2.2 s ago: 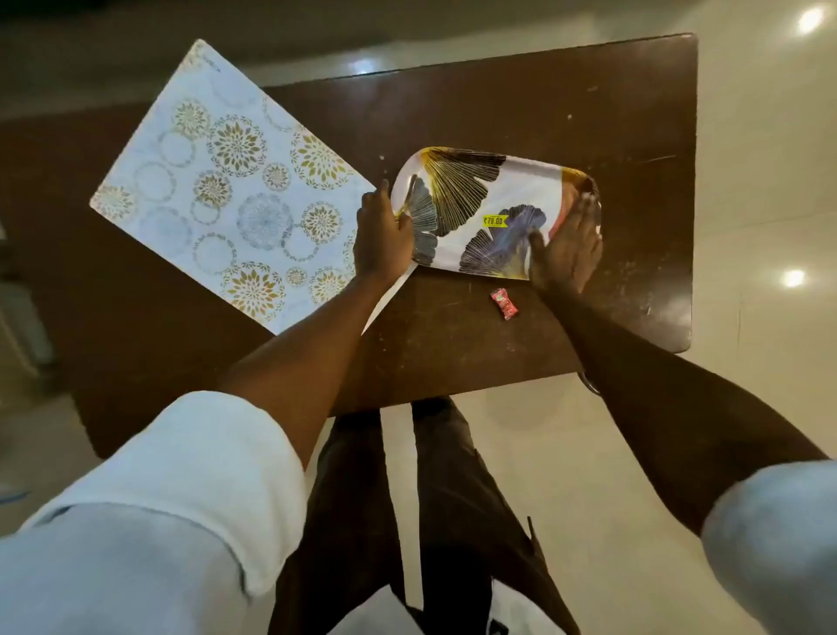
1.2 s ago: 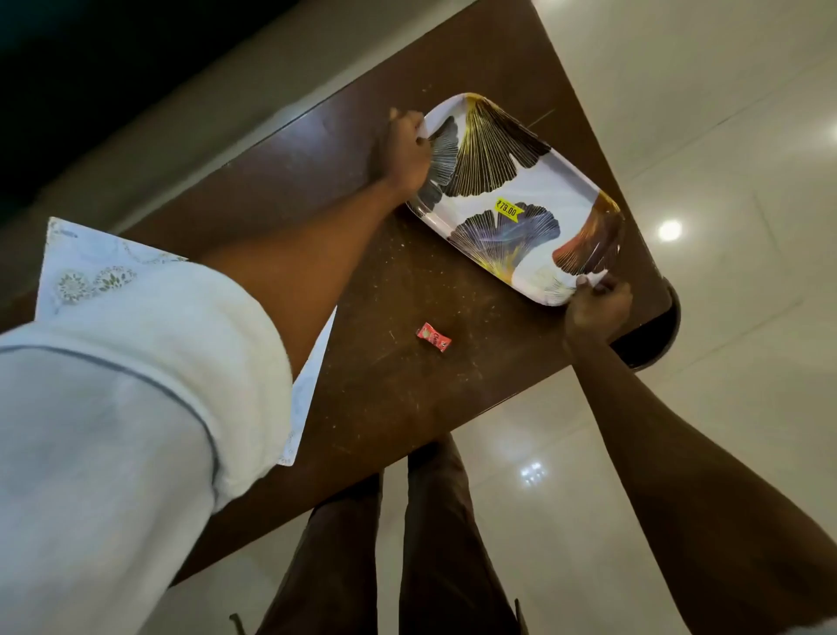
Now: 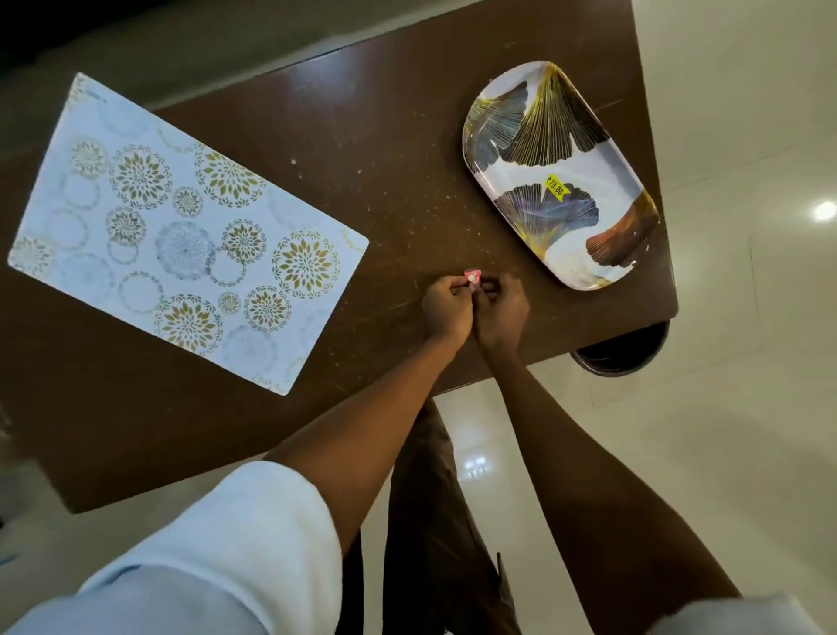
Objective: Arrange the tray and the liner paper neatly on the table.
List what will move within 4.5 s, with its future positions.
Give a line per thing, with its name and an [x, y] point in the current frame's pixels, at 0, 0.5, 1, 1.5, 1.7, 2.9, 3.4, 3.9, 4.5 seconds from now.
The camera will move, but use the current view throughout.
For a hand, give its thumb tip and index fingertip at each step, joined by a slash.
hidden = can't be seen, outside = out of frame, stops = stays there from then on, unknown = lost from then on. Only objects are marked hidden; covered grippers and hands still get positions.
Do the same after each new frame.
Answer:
white and gold patterned liner paper: [186, 236] [186, 236] [184, 243] [183, 237] [181, 240] [294, 262] [298, 260] [302, 259] [306, 255]
small red wrapped candy: [472, 278] [531, 289] [534, 298] stops
left hand: [464, 291]/[466, 282] [520, 300]/[522, 289] [187, 214]/[161, 178] [130, 284]/[94, 176] [137, 284]/[92, 178] [280, 338]/[194, 293] [281, 338]/[195, 290] [282, 334]/[195, 286] [281, 332]/[195, 283]
right hand: [480, 290]/[483, 281] [534, 302]/[543, 292] [299, 336]/[321, 279] [212, 341]/[241, 264] [217, 338]/[242, 262] [365, 318]/[323, 244] [367, 319]/[324, 243] [366, 313]/[325, 239] [366, 311]/[328, 237]

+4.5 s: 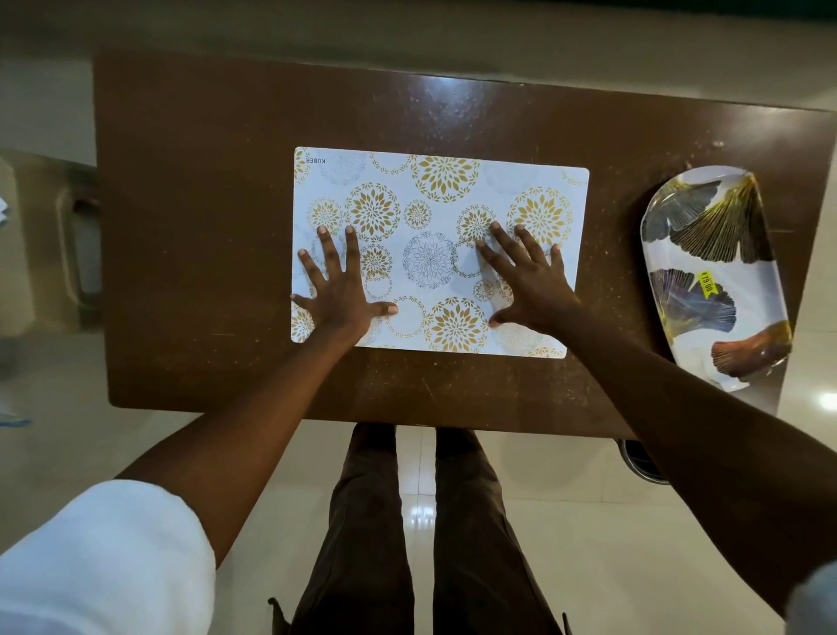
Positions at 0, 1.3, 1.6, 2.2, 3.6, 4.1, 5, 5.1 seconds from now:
leaf-patterned serving tray: [715, 272] [712, 280] [709, 279] [642, 226] [448, 256] stops
left hand: [400, 311]/[347, 233] [665, 198]/[677, 203] [669, 193]/[674, 187] [547, 155]/[544, 161] [332, 246]/[331, 241] [328, 248]/[326, 244] [318, 241]/[319, 241] [309, 234]/[310, 236]
right hand: [487, 325]/[486, 242] [750, 379]/[751, 394] [735, 383]/[739, 387] [729, 305]/[741, 299] [550, 281]/[563, 265] [546, 279]/[559, 260] [545, 274]/[560, 263] [550, 273]/[569, 268]

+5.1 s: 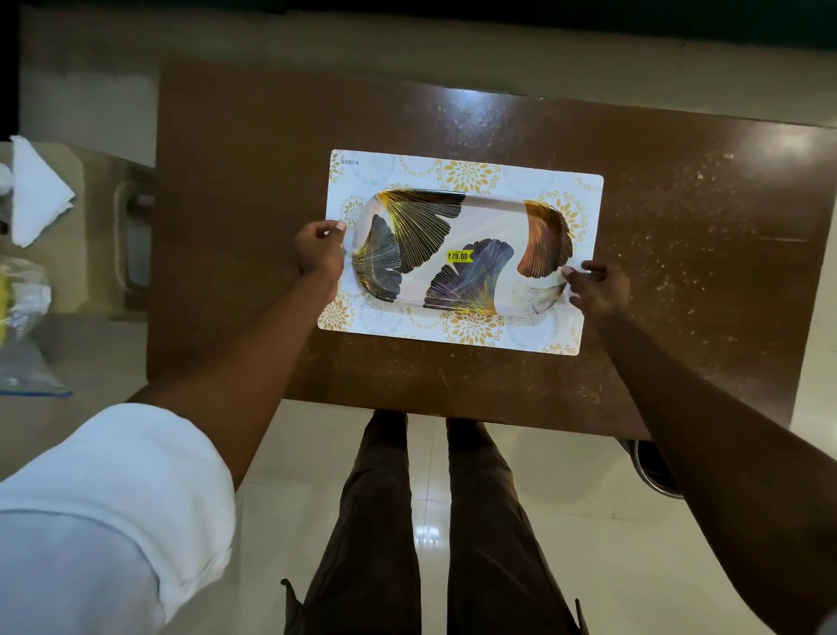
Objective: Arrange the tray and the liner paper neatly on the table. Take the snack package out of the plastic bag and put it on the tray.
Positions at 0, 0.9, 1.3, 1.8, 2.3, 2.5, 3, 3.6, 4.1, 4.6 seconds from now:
leaf-patterned serving tray: [463, 254] [429, 235] stops
clear zip bag with blue seal: [24, 334] [24, 334] [24, 334] [24, 334] [24, 334] [24, 334] [7, 323] outside outside hidden

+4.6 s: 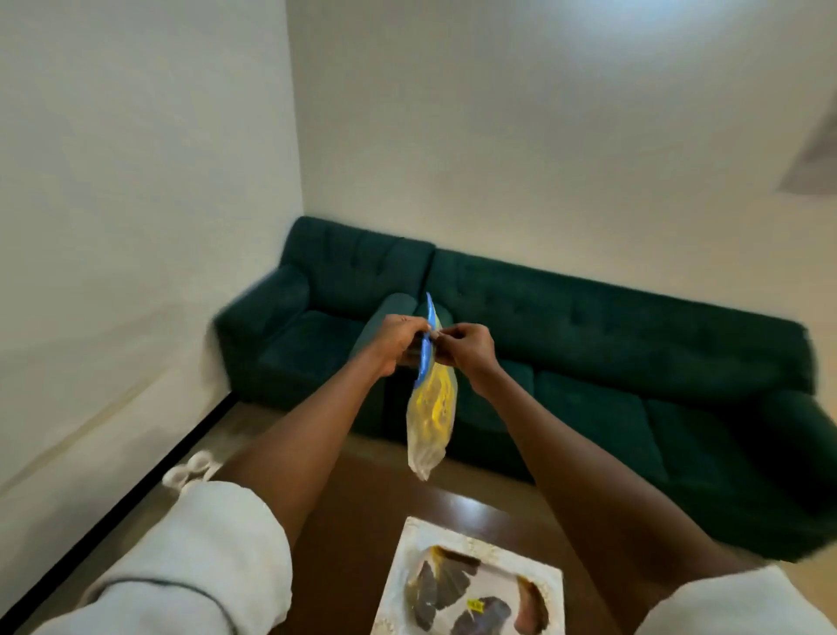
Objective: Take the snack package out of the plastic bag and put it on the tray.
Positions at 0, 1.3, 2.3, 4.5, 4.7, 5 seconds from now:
clear zip bag with blue seal: [430, 399] [529, 414] [557, 403] [544, 488] [524, 497] [509, 488]
yellow Zoff snack packet: [435, 406] [528, 417] [545, 422] [523, 480] [517, 474] [536, 438]
left hand: [428, 332]/[435, 335] [558, 354]/[551, 358] [537, 342]/[538, 343] [529, 433]/[533, 435] [509, 441]/[512, 441] [498, 436]/[495, 434]
right hand: [431, 339]/[436, 344] [556, 366]/[548, 359] [626, 384]/[622, 386] [526, 458]/[530, 458] [530, 461]/[533, 459] [553, 425]/[557, 426]

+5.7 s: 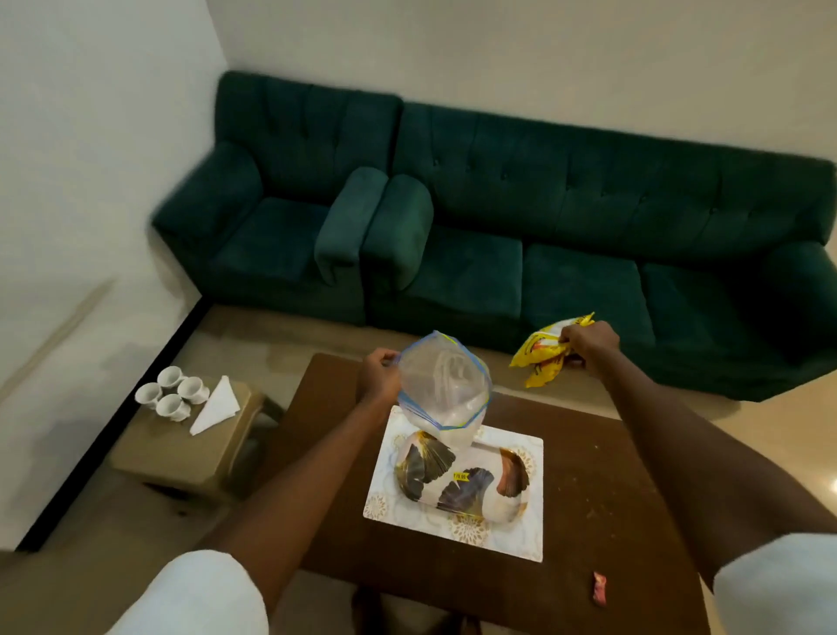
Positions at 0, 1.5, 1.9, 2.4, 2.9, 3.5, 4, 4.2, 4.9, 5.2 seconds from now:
clear zip bag with blue seal: [445, 389] [288, 463] [270, 486] [324, 450] [330, 464] stops
yellow Zoff snack packet: [549, 354] [437, 453] [437, 453] [437, 453] [437, 453] [436, 454] [442, 458] [437, 458] [431, 479] [420, 487]
yellow Zoff snack packet: [544, 340] [415, 441] [415, 441] [415, 441] [415, 441] [415, 441] [422, 441] stops
left hand: [391, 366]/[395, 364] [256, 455]/[261, 446] [279, 476]/[293, 499] [287, 485]/[273, 475] [335, 496]/[321, 462] [393, 454]/[391, 450] [408, 444]/[404, 445] [409, 438]/[404, 439] [411, 472]/[404, 471] [401, 485]/[395, 483]
right hand: [560, 344]/[566, 345] [322, 448]/[325, 420] [285, 493]/[298, 454] [338, 458]/[367, 441] [338, 495]/[350, 449] [413, 443]/[432, 435] [447, 455]/[460, 466] [441, 457]/[458, 463] [432, 483]/[452, 481] [424, 488]/[444, 486]

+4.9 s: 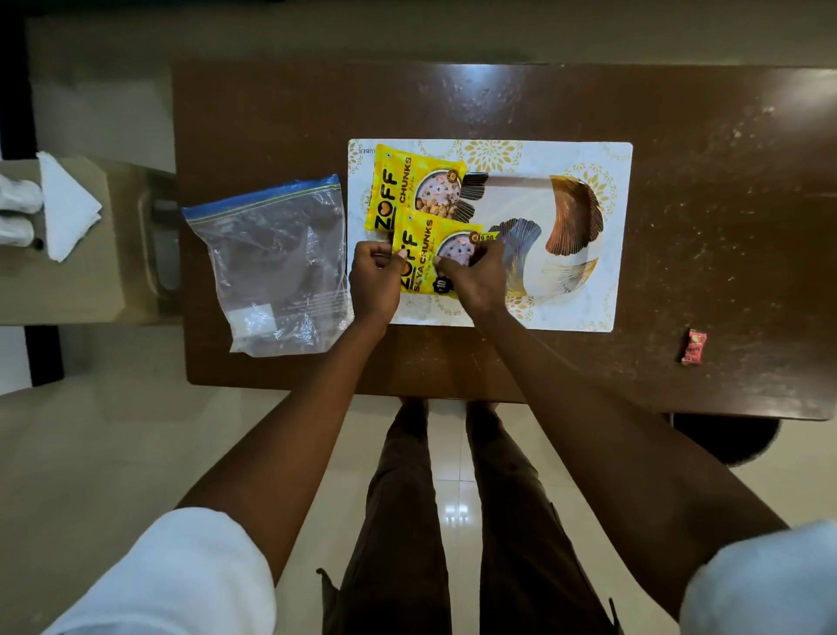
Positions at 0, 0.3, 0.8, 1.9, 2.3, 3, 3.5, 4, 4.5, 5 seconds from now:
yellow Zoff snack packet: [435, 255] [420, 269] [420, 269] [426, 268] [427, 266] [417, 262] [408, 270] stops
left hand: [400, 253]/[389, 253] [389, 275]/[379, 273] [366, 244]/[354, 239] [387, 211]/[375, 211] [404, 274]/[391, 273] [392, 274]/[379, 269] [354, 236]/[350, 217] [362, 235]/[387, 225] [306, 258]/[311, 243] [218, 291]/[200, 286]
right hand: [437, 264]/[471, 252] [427, 274]/[458, 261] [444, 236]/[467, 241] [455, 202]/[474, 206] [447, 256]/[457, 267] [437, 269]/[450, 265] [466, 213]/[466, 222] [447, 176]/[440, 196] [394, 234]/[400, 232] [304, 260]/[336, 264]

